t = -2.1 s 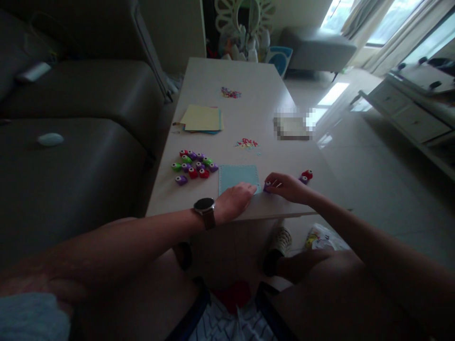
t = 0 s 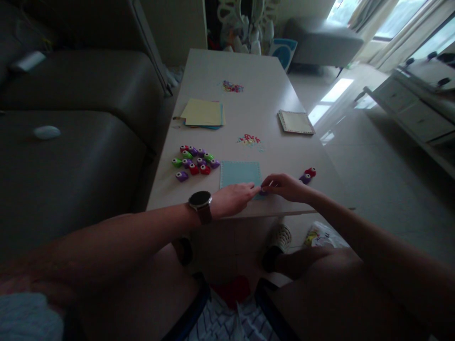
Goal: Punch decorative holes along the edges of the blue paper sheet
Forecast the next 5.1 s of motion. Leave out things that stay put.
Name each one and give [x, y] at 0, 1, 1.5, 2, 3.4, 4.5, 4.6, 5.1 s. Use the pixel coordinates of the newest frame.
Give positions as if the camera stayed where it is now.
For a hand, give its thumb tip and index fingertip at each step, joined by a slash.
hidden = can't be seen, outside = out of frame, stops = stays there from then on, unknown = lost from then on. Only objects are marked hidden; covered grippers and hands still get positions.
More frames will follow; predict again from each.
purple craft punch: [264, 191] [265, 191] [273, 186] [291, 186] hidden hidden hidden hidden
red craft punch: [205, 169] [205, 169] [205, 169] [205, 169] [205, 169] [217, 172] [231, 177] [262, 182]
left hand: [247, 199]/[258, 195] [245, 202]/[266, 191] [246, 204]/[254, 203] [246, 204]/[254, 203] [244, 201]/[254, 195] [215, 176]/[221, 173] [229, 181]/[235, 173] [259, 194]/[256, 179]
right hand: [262, 190]/[262, 190] [263, 189]/[264, 188] [274, 188]/[271, 185] [289, 187]/[283, 183] [271, 180]/[265, 176] [274, 179]/[269, 177] [269, 182]/[265, 179] [262, 187]/[261, 180]

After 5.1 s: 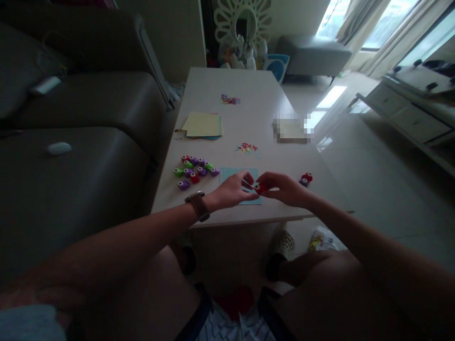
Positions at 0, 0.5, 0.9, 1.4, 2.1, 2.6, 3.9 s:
blue paper sheet: [240, 186] [242, 198] [240, 188] stops
red craft punch: [259, 188] [273, 185] [272, 190] [269, 192] [267, 193] [267, 193] [266, 200]
left hand: [257, 199]/[254, 185] [250, 217]/[250, 221] [250, 204]/[251, 205] [249, 201]/[251, 203] [249, 201]/[251, 204] [249, 201]/[252, 203] [247, 209]/[251, 208]
right hand: [260, 193]/[259, 186] [274, 191]/[273, 185] [272, 195]/[272, 190] [266, 197]/[267, 194] [266, 197]/[266, 195] [266, 198]/[266, 195] [264, 200]/[266, 199]

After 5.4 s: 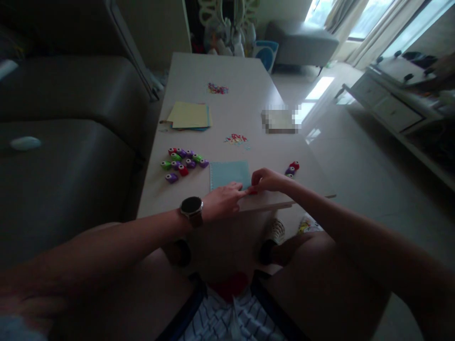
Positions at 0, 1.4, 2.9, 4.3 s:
left hand: [235, 205]/[252, 192] [234, 203]/[252, 190] [238, 197]/[243, 195] [237, 192]/[235, 194]

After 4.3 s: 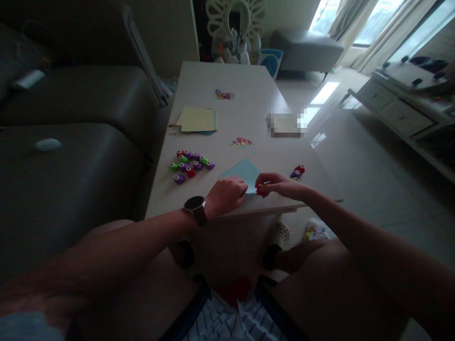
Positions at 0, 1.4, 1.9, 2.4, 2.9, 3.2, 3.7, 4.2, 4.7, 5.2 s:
red craft punch: [261, 190] [266, 183] [264, 180] [259, 171] [254, 165] [252, 166] [253, 166] [259, 170] [276, 170] [279, 176]
left hand: [243, 194]/[241, 196] [251, 201]/[258, 191] [264, 189]/[261, 178] [265, 183]/[263, 169] [257, 170]/[254, 168] [256, 172]/[255, 173] [252, 174]/[253, 174] [236, 149]/[233, 147] [228, 147]/[230, 143] [212, 146]/[215, 145]
right hand: [258, 191]/[259, 190] [266, 185]/[265, 180] [268, 185]/[268, 177] [267, 173]/[264, 168] [261, 172]/[260, 164] [258, 174]/[260, 166] [258, 174]/[260, 166] [259, 177]/[263, 169] [273, 178]/[277, 169] [279, 180]/[278, 176]

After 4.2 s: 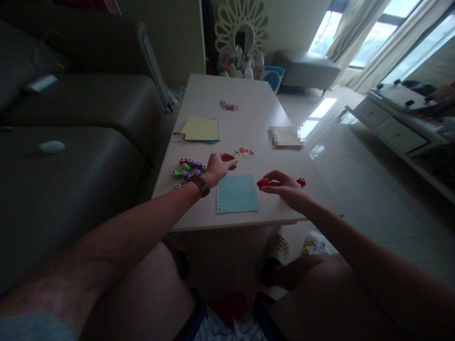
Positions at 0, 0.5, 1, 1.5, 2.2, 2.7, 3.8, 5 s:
red craft punch: [263, 184] [278, 183] [281, 189] [279, 187] [278, 187] [278, 187] [278, 187] hidden
purple craft punch: [212, 175] [212, 175] [212, 175] [212, 175] [212, 175] [216, 170] [268, 191] [270, 200]
left hand: [239, 160]/[236, 158] [231, 157]/[233, 153] [216, 156]/[219, 155] [204, 153]/[205, 152] [206, 175]/[209, 170] [219, 173]/[219, 171] [246, 217]/[247, 221] [248, 207]/[250, 206]
right hand: [261, 189]/[265, 181] [274, 190]/[279, 181] [280, 192]/[279, 188] [276, 191]/[275, 187] [271, 190]/[269, 187] [267, 187]/[266, 184] [269, 195]/[267, 192] [271, 204]/[272, 199]

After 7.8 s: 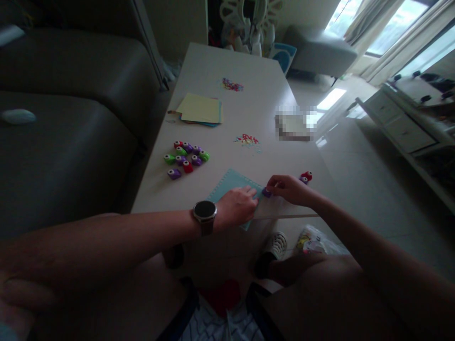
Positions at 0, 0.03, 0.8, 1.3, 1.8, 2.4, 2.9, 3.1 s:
purple craft punch: [267, 192] [267, 192] [269, 191] [268, 191] [270, 187] [279, 184] stops
left hand: [253, 209]/[253, 206] [253, 209]/[253, 206] [252, 202]/[265, 191] [250, 202]/[266, 191] [248, 208]/[250, 206] stops
right hand: [267, 190]/[268, 191] [267, 190]/[268, 191] [265, 189]/[267, 189] [265, 189]/[269, 189] [271, 189]/[269, 186] [275, 189]/[270, 188] [275, 183]/[263, 169] [274, 183]/[265, 174]

